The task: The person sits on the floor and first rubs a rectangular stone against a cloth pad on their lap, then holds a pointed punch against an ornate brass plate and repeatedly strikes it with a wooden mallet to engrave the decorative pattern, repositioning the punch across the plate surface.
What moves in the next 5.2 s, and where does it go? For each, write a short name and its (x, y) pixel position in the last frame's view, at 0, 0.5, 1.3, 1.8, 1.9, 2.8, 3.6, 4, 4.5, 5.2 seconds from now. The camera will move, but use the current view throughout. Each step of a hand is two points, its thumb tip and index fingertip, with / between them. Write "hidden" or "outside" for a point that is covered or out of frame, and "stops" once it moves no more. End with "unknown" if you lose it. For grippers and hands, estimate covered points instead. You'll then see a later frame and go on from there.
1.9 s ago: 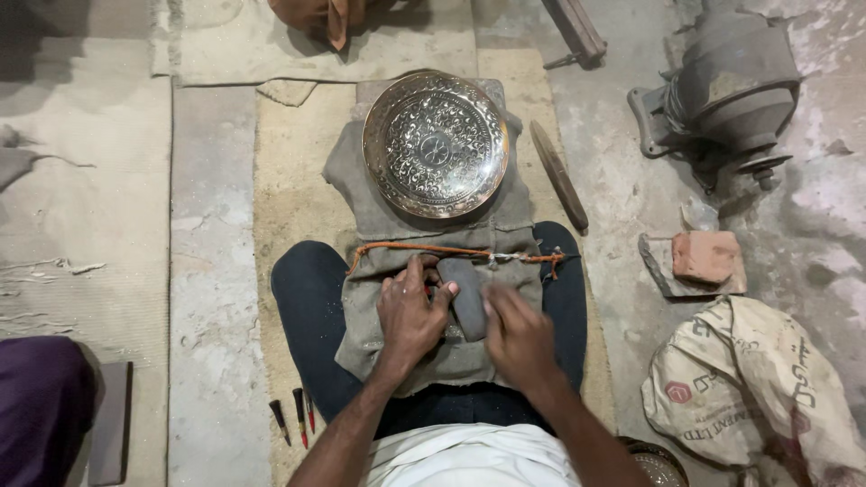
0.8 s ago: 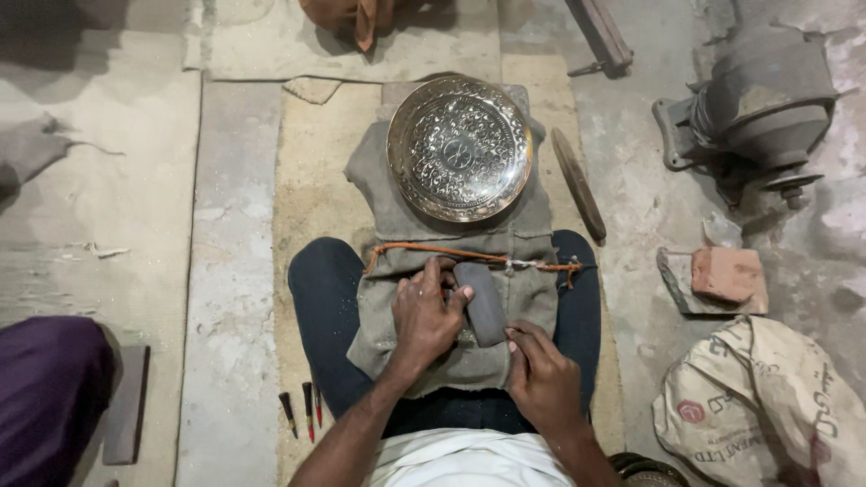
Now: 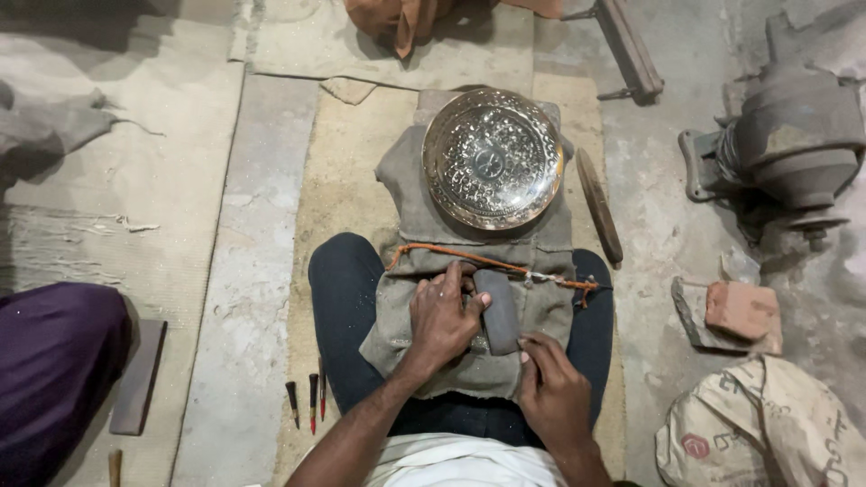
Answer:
left hand: (494, 293)/(476, 268) (520, 315)/(503, 292) (443, 303)/(430, 283) (465, 297)/(454, 281) (468, 294)/(456, 279) (464, 296)/(454, 281) (468, 300)/(458, 285) (472, 301)/(462, 287) (477, 298)/(468, 285) (471, 304)/(464, 291)
right hand: (528, 343)/(523, 329) (535, 336)/(534, 326) (469, 335)/(469, 325) (483, 309)/(483, 302) (485, 304)/(484, 297) (484, 317)/(483, 309) (487, 319)/(486, 311) (490, 320)/(490, 312) (497, 317)/(495, 310) (491, 320)/(489, 313)

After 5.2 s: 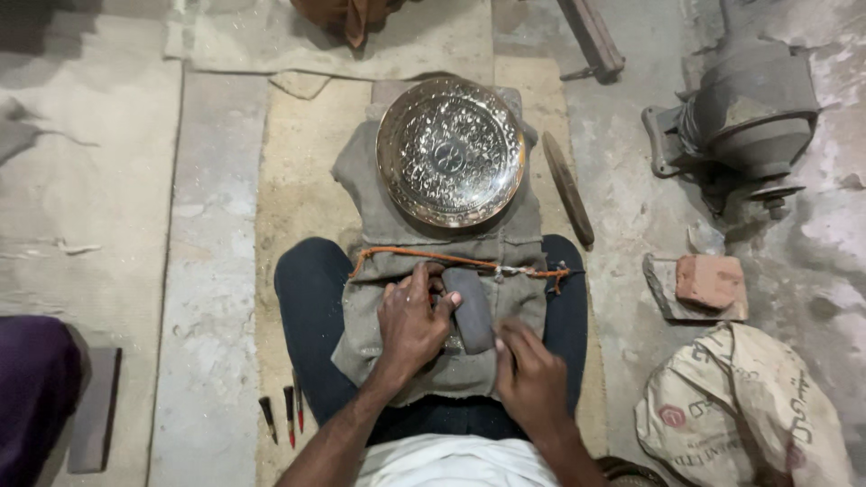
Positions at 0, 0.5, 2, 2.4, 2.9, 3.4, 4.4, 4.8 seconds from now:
right hand: (497, 328)/(494, 313) (495, 331)/(492, 313) (497, 333)/(493, 318) (499, 342)/(495, 327) (495, 339)/(494, 328) (489, 311)/(486, 298) (499, 332)/(496, 319) (502, 331)/(499, 318)

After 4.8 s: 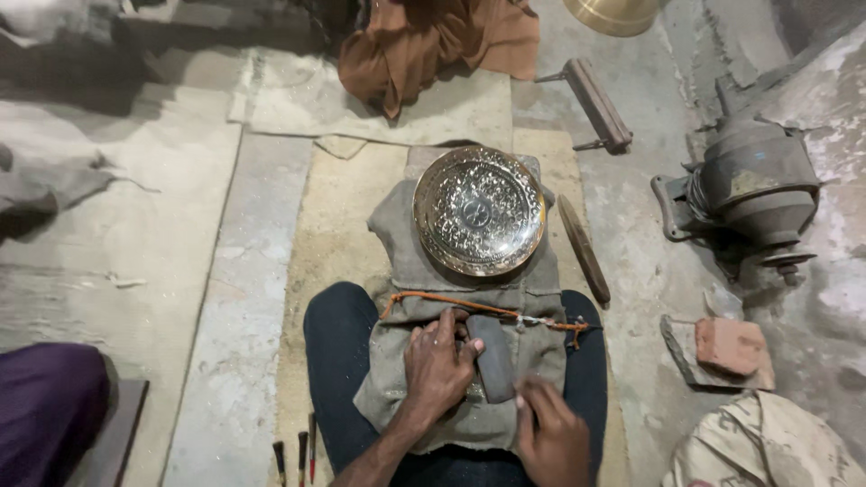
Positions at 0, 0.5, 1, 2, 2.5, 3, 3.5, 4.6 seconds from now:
right hand: (520, 389)/(517, 374) (517, 388)/(516, 376) (516, 375)/(514, 365) (515, 377)/(513, 369) (511, 392)/(509, 378) (505, 381)/(502, 366) (498, 365)/(497, 352) (502, 386)/(499, 375)

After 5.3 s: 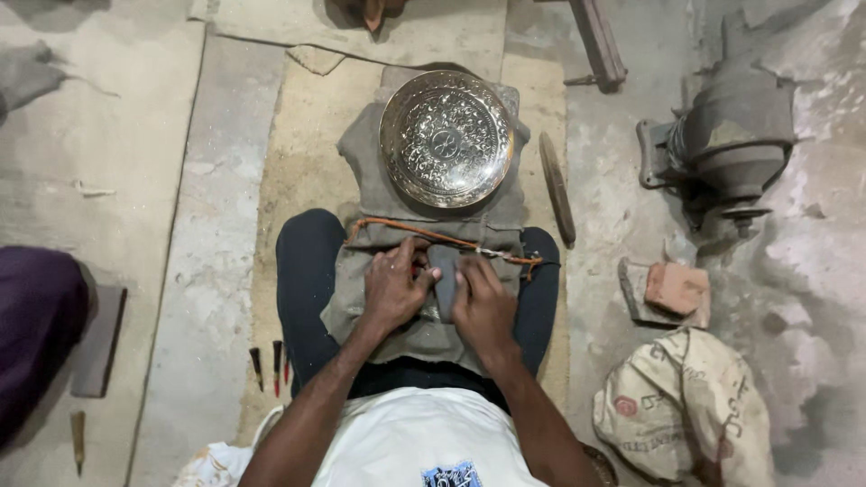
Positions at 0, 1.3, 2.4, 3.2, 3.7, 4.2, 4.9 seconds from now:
small pointed metal engraving punch: hidden (585, 328) hidden hidden hidden hidden (482, 348)
left hand: (444, 268)/(426, 243) (392, 314)/(372, 294) (308, 379)/(321, 375) (304, 374)/(267, 357) (297, 371)/(275, 348) (295, 381)/(280, 356) (403, 297)/(406, 265)
right hand: (461, 276)/(459, 265) (581, 311)/(582, 301) (545, 371)/(558, 342) (525, 320)/(531, 310) unknown

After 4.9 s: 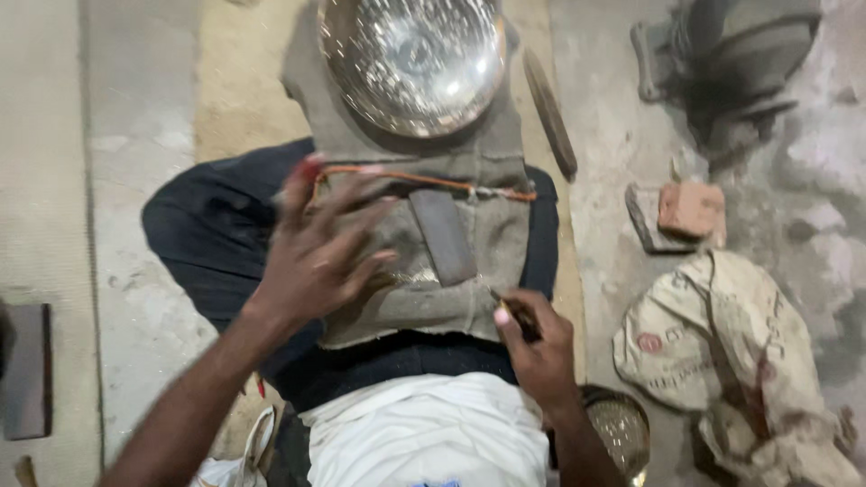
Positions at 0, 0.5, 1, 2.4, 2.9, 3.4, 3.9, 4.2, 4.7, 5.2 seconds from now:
small pointed metal engraving punch: (514, 313) (493, 281) (491, 285) hidden hidden hidden hidden hidden hidden hidden
left hand: (385, 252)/(383, 198) (426, 239)/(406, 208) (438, 224)/(425, 198) (436, 220)/(426, 197) (437, 221)/(425, 198) (436, 220)/(426, 196) (434, 218)/(424, 195) stops
right hand: (499, 310)/(501, 294) (486, 280)/(485, 260) (481, 279)/(480, 260) (475, 249)/(469, 234) (470, 239)/(465, 222) (472, 241)/(468, 224) (469, 236)/(464, 218) (471, 240)/(466, 221) (468, 237)/(463, 219) (459, 226)/(454, 207)

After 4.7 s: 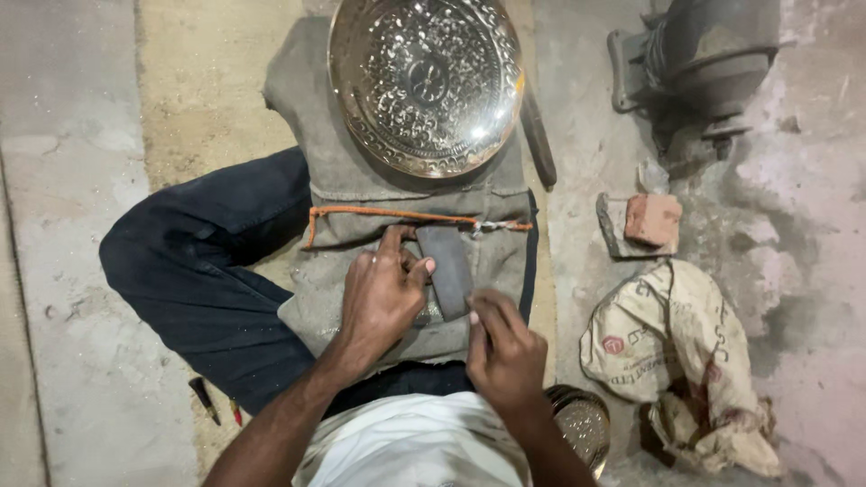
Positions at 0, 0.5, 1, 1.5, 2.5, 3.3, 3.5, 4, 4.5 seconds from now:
small pointed metal engraving punch: hidden hidden hidden hidden (476, 323) (485, 299) (488, 293) (487, 289) (483, 296)
right hand: (466, 291)/(462, 271) (458, 280)/(453, 261) (463, 299)/(459, 280) (466, 303)/(460, 283) (473, 301)/(468, 283) (465, 293)/(462, 278) (471, 290)/(473, 270) (480, 292)/(483, 276) (482, 301)/(477, 285)

